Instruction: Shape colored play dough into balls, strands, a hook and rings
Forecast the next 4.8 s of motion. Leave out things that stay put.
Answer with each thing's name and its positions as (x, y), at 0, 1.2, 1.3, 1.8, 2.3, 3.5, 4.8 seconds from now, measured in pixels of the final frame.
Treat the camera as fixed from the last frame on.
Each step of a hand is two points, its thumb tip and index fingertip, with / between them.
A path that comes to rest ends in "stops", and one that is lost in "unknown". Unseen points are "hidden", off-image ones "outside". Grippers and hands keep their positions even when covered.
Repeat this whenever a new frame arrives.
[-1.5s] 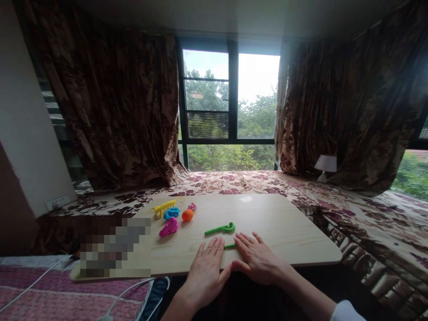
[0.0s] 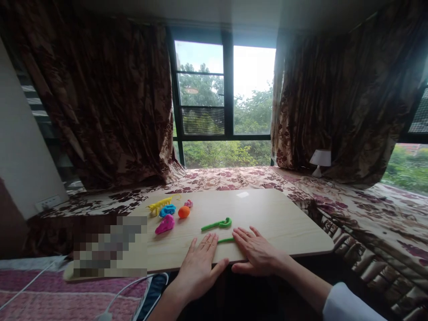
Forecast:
left hand: (225, 263)/(221, 238) (229, 266)/(225, 238) (232, 269)/(229, 242) (231, 267)/(229, 241) (221, 259)/(218, 235) (211, 266)/(208, 241) (208, 266)/(205, 239)
right hand: (237, 275)/(233, 235) (236, 279)/(230, 237) (236, 283)/(229, 240) (238, 283)/(231, 239) (238, 274)/(233, 233) (247, 282)/(243, 238) (234, 282)/(230, 237)

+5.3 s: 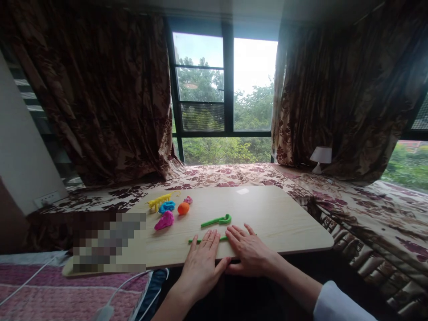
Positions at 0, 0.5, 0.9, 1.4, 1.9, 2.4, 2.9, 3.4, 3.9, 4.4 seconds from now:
long green play dough strand: (223, 239) (223, 241) (225, 248) (226, 246) (228, 245) (227, 242) (227, 244) (227, 242) (228, 241) (229, 238)
left hand: (227, 262)/(223, 237) (229, 259)/(223, 233) (242, 273)/(238, 242) (239, 276)/(236, 244) (237, 273)/(235, 242) (252, 264)/(246, 236) (251, 268)/(245, 240) (251, 276)/(244, 241) (247, 265)/(239, 233) (258, 260)/(249, 234)
right hand: (228, 276)/(226, 235) (232, 278)/(228, 232) (253, 292)/(244, 244) (253, 292)/(245, 243) (255, 287)/(246, 236) (257, 289)/(247, 237) unknown

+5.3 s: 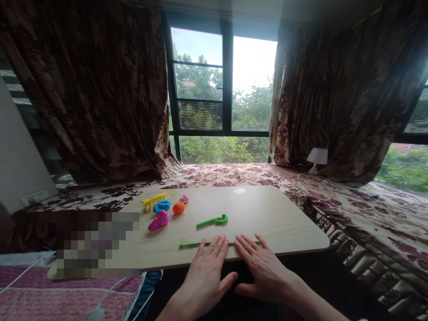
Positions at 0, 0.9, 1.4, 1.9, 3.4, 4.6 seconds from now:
long green play dough strand: (226, 244) (223, 239) (219, 243) (216, 242) (210, 241) (201, 241)
left hand: (237, 273)/(233, 240) (219, 249)/(214, 226) unknown
right hand: (239, 293)/(234, 241) (236, 274)/(233, 230) (214, 295)/(211, 244) (215, 296)/(213, 244) (192, 275)/(197, 233) (171, 282)/(179, 237)

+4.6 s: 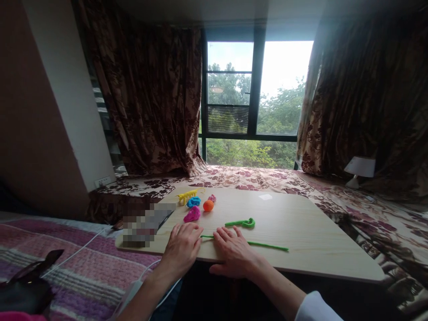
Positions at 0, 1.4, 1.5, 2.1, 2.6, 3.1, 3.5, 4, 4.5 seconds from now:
left hand: (201, 238)/(206, 230) (202, 251)/(202, 235) (203, 244)/(202, 232) (197, 254)/(199, 236) (198, 257)/(200, 239) (198, 255)/(196, 233) (205, 265)/(205, 240) (221, 255)/(219, 233) (225, 254)/(223, 235)
right hand: (210, 273)/(214, 233) (207, 281)/(209, 238) (206, 273)/(210, 232) (225, 283)/(223, 239) (221, 288)/(220, 243) (222, 277)/(222, 236) (224, 286)/(222, 241) (231, 272)/(230, 233) (228, 276)/(228, 237)

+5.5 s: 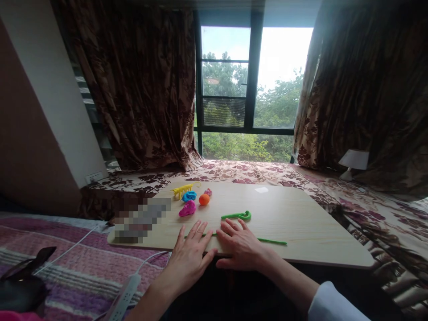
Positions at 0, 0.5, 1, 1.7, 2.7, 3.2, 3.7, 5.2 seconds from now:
long green play dough strand: (227, 235) (227, 234) (225, 234) (225, 226) (234, 233) (235, 235) (236, 225) (237, 233)
left hand: (214, 249)/(215, 229) (216, 252)/(214, 230) (212, 247)/(211, 227) (189, 227)/(193, 228) (237, 252)/(237, 229) (236, 253)/(237, 231) (241, 241)/(240, 224) (245, 247)/(243, 232)
right hand: (219, 267)/(217, 231) (218, 272)/(215, 232) (221, 265)/(220, 226) (266, 227)/(264, 232) (243, 246)/(236, 231) (243, 248)/(237, 232) (246, 238)/(242, 223) (252, 245)/(245, 234)

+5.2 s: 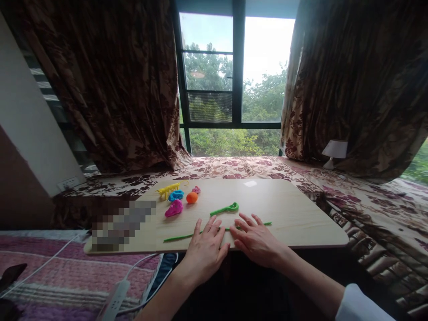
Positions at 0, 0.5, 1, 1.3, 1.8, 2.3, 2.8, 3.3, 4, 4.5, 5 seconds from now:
left hand: (229, 244)/(229, 229) (230, 241)/(228, 227) (238, 250)/(235, 227) (239, 243)/(234, 224) (239, 243)/(234, 223) (237, 242)/(232, 224) (237, 241)/(231, 224) (237, 243)/(231, 225) (246, 240)/(240, 220) (251, 239)/(243, 222) (250, 235)/(243, 220)
right hand: (236, 242)/(230, 231) (237, 237)/(232, 227) (250, 242)/(243, 228) (245, 238)/(241, 226) (244, 233)/(240, 223) (240, 236)/(236, 225) (240, 240)/(238, 223) (242, 243)/(241, 224) (268, 221)/(263, 210) (256, 234)/(254, 220) (255, 226)/(253, 215)

